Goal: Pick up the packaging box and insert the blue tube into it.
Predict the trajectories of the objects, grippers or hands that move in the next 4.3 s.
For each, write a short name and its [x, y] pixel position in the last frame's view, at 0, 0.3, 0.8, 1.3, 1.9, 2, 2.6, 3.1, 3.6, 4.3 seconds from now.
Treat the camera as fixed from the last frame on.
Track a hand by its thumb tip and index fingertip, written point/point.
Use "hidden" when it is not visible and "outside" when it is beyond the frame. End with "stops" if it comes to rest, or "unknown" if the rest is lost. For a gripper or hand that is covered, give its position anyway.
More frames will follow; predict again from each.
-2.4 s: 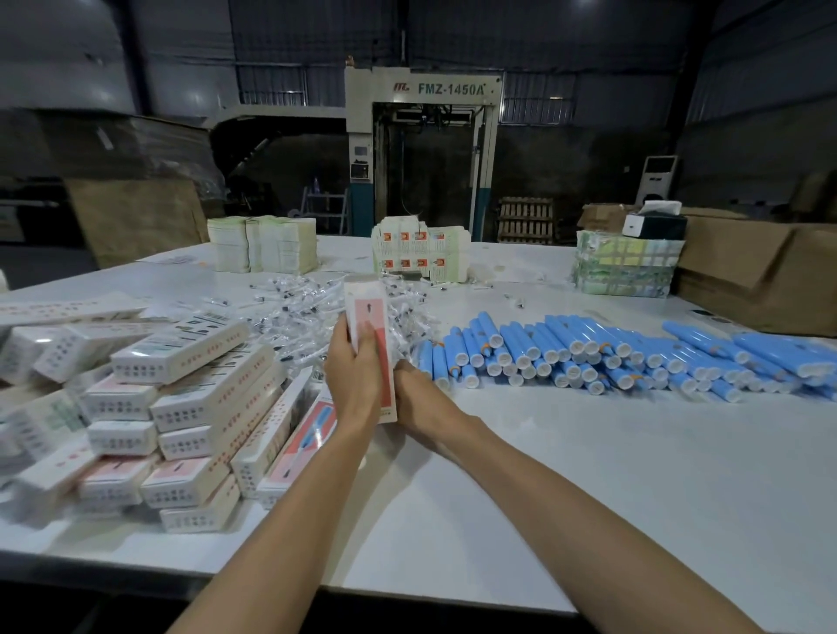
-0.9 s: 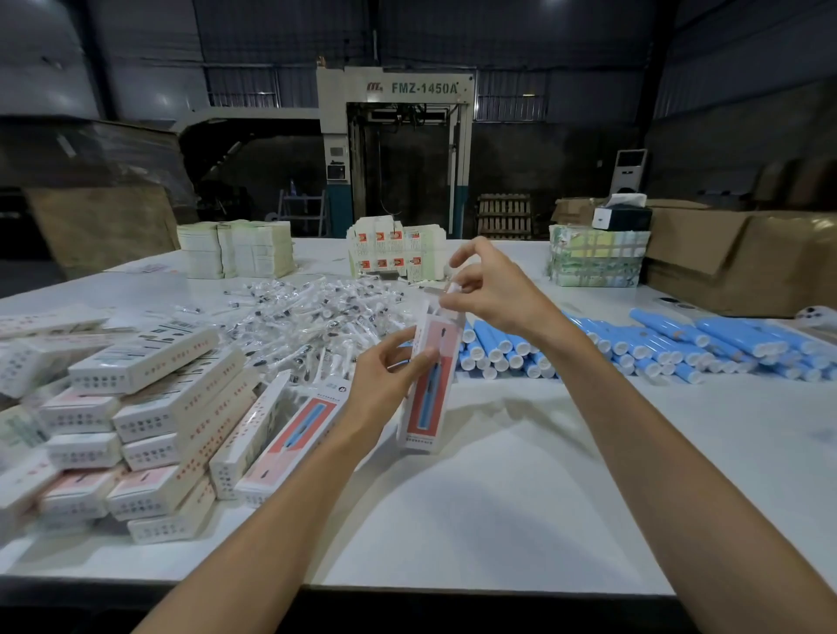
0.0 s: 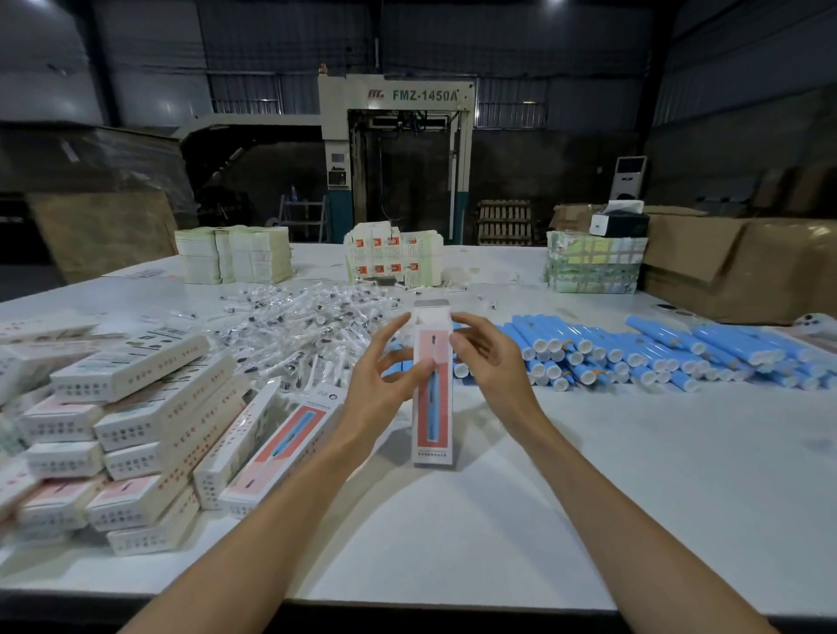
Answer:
white and pink packaging box: [433, 390] [475, 377] [432, 386] [431, 395] [420, 384] [422, 383] [430, 381] [434, 385] [547, 401] outside
left hand: [431, 355]/[409, 313] [452, 347]/[440, 309] [444, 362]/[436, 331] [449, 364]/[443, 332] [453, 362]/[434, 322] [453, 362]/[435, 319] [447, 362]/[436, 326] [432, 361]/[408, 341] [455, 399]/[463, 379] [431, 411]/[477, 397]
right hand: [454, 337]/[449, 316] [464, 336]/[461, 319] [465, 333]/[460, 342] [476, 333]/[460, 330] [470, 334]/[463, 336] [470, 336]/[463, 336] [460, 343]/[455, 340] [432, 366]/[444, 330] [528, 417]/[536, 372] [820, 455]/[825, 429]

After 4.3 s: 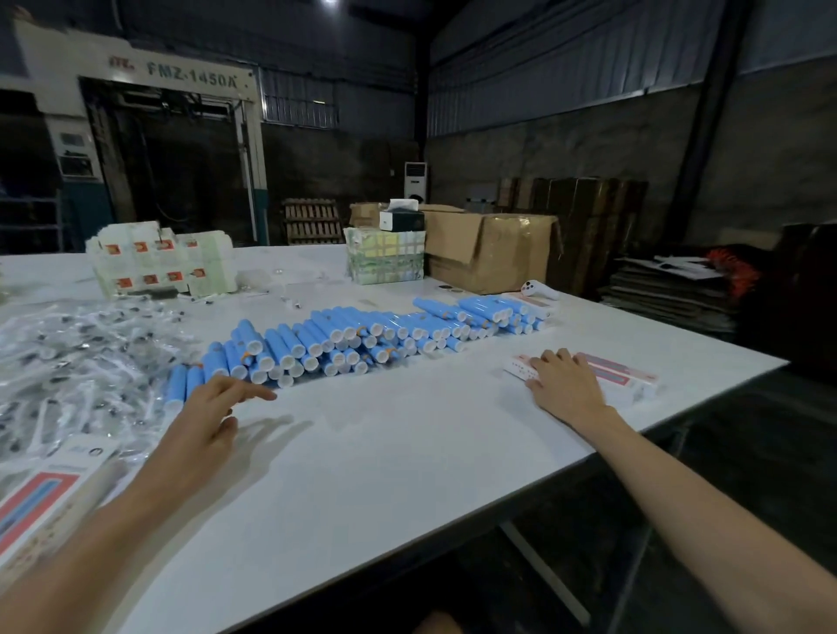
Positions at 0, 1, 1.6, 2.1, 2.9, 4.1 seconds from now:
white and pink packaging box: [530, 373] [505, 375] stops
white and pink packaging box: [37, 510] [37, 510] outside [94, 449] [147, 426] [162, 423]
blue tube: hidden hidden hidden hidden [256, 353] [222, 287]
left hand: [223, 427]/[272, 399] [209, 426]/[225, 415] [116, 486]/[22, 478] [146, 380]/[129, 432] [142, 379]/[187, 383] [190, 369]/[203, 364]
right hand: [530, 376]/[532, 358] [258, 388]/[255, 399] [243, 403]/[238, 414] [244, 402]/[233, 407] [231, 322]/[253, 325] [204, 296]/[230, 258]

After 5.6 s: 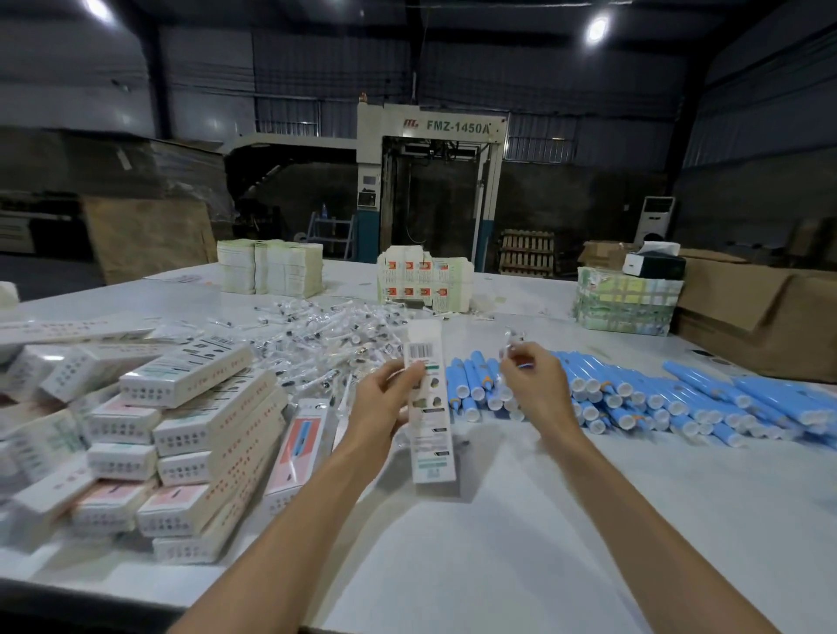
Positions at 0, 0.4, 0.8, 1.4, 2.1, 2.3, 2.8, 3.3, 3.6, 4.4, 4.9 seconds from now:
white and pink packaging box: [429, 407] [454, 432] [456, 431] [455, 428] [462, 446] [463, 458] [464, 458] [465, 463] [468, 466] [466, 447] [458, 427]
brush head in clear wrapper: [507, 356] [488, 300] [469, 328] hidden hidden hidden hidden hidden hidden hidden hidden
left hand: [421, 365]/[422, 364] [460, 387]/[456, 373] [462, 386]/[457, 371] [459, 382]/[431, 341] [465, 393]/[457, 365] [472, 401]/[470, 373] [476, 401]/[470, 375] [478, 411]/[461, 367] [483, 414]/[470, 370] [467, 392]/[450, 368] [443, 382]/[421, 366]
right hand: [504, 353]/[502, 359] [480, 301]/[504, 269] [463, 334]/[466, 316] [465, 380]/[471, 351] [498, 362]/[491, 355] [491, 372]/[485, 364] [498, 357]/[483, 373] [484, 374]/[476, 375] [487, 378]/[477, 381] [477, 375]/[473, 358] [460, 390]/[450, 379]

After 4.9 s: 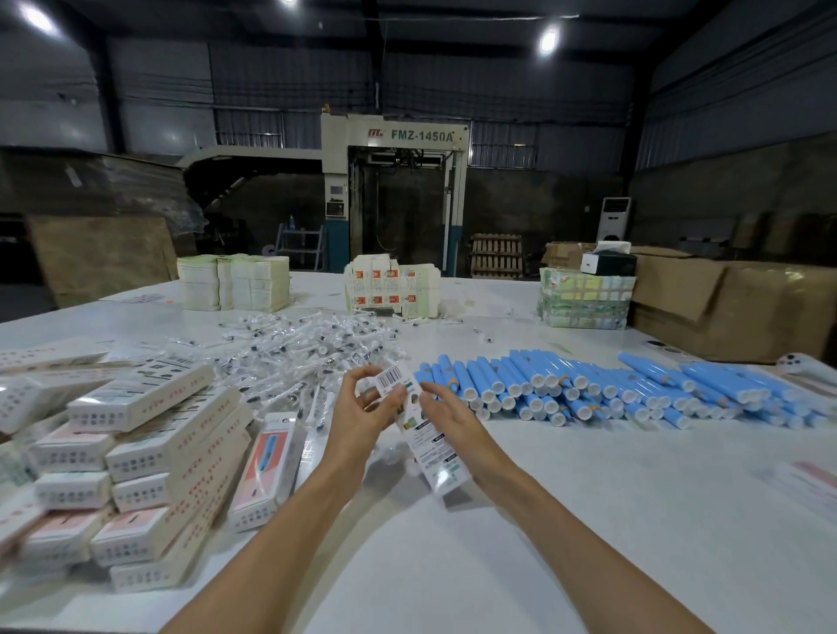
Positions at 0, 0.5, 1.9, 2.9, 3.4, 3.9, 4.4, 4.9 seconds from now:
white and pink packaging box: [421, 429] [476, 427] outside hidden hidden hidden hidden hidden
white and pink packaging box: [267, 469] [267, 469] [267, 469] [254, 479] [221, 469] [376, 405] [370, 405] [383, 406]
blue tube: hidden hidden hidden hidden hidden hidden [461, 382] [480, 389]
left hand: [404, 386]/[383, 373] [442, 414]/[430, 407] [430, 448]/[450, 448] [321, 427]/[303, 414] [301, 429]/[285, 438] [364, 371]/[389, 376] [361, 374]/[378, 379] [386, 376]/[394, 375]
right hand: [420, 393]/[411, 384] [481, 451]/[496, 395] [728, 452]/[732, 437] [436, 415]/[436, 431] [437, 417]/[433, 430] [466, 400]/[459, 401] [467, 397]/[462, 385] [492, 399]/[483, 402]

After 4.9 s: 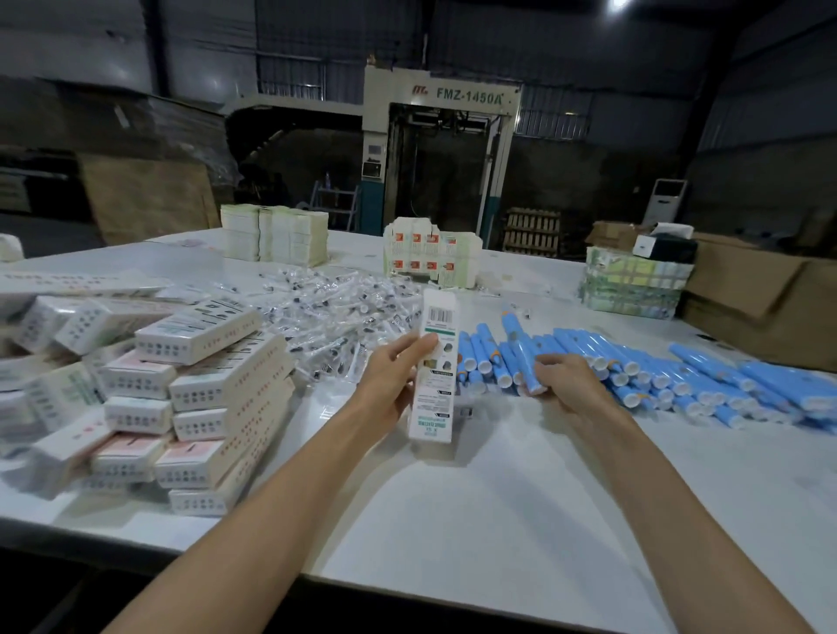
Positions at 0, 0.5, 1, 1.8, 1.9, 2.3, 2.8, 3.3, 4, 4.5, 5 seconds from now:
white and pink packaging box: [435, 369] [458, 397] [447, 392] [410, 361] [422, 363] [452, 392] [453, 385] [455, 391] [464, 414] [471, 425] [473, 429]
blue tube: [526, 363] [536, 272] [487, 296] hidden hidden hidden hidden hidden hidden hidden hidden
brush head in clear wrapper: [464, 413] hidden hidden [449, 405] [479, 366] [496, 275] [468, 307] hidden hidden hidden hidden
left hand: [436, 340]/[442, 340] [466, 366]/[472, 355] [455, 353]/[462, 349] [402, 333]/[411, 337] [414, 338]/[420, 338] [452, 358]/[456, 351] [451, 357]/[449, 341] [454, 358]/[437, 313] [463, 371]/[457, 337] [474, 380]/[473, 348] [481, 379]/[468, 341]
right hand: [538, 375]/[528, 377] [502, 289]/[515, 281] [473, 308]/[484, 313] [453, 398]/[456, 407] [479, 363]/[482, 368] [492, 271]/[509, 246] [461, 311]/[463, 308] [466, 348]/[473, 326] [473, 366]/[464, 352] [493, 344]/[484, 339] [490, 338]/[482, 347]

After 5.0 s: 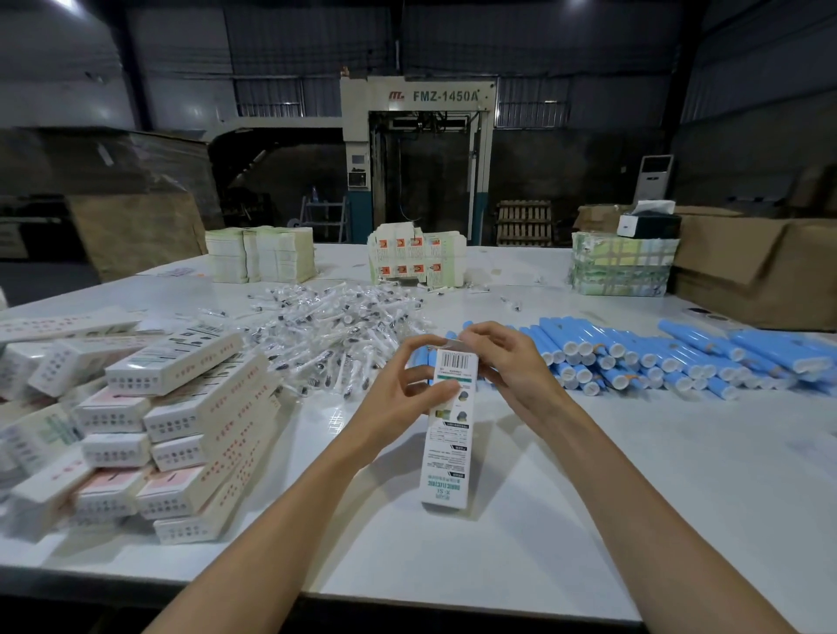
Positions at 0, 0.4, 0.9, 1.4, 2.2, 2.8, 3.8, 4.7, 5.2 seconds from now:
white and pink packaging box: [449, 429] [450, 430] [460, 440] [461, 420] [454, 424] [451, 421] [612, 392] outside outside
left hand: [457, 378]/[442, 341] [456, 385]/[446, 337] [465, 398]/[456, 351] [462, 381]/[449, 340] [454, 379]/[442, 340] [453, 374]/[445, 343] [459, 410]/[469, 398] [452, 417]/[470, 415] [443, 409]/[455, 408]
right hand: [464, 336]/[459, 346] [461, 352]/[459, 350] [466, 363]/[464, 366] [463, 338]/[459, 341] [463, 348]/[456, 345] [457, 345]/[457, 349] [599, 418]/[607, 380] outside [545, 359]/[555, 381]

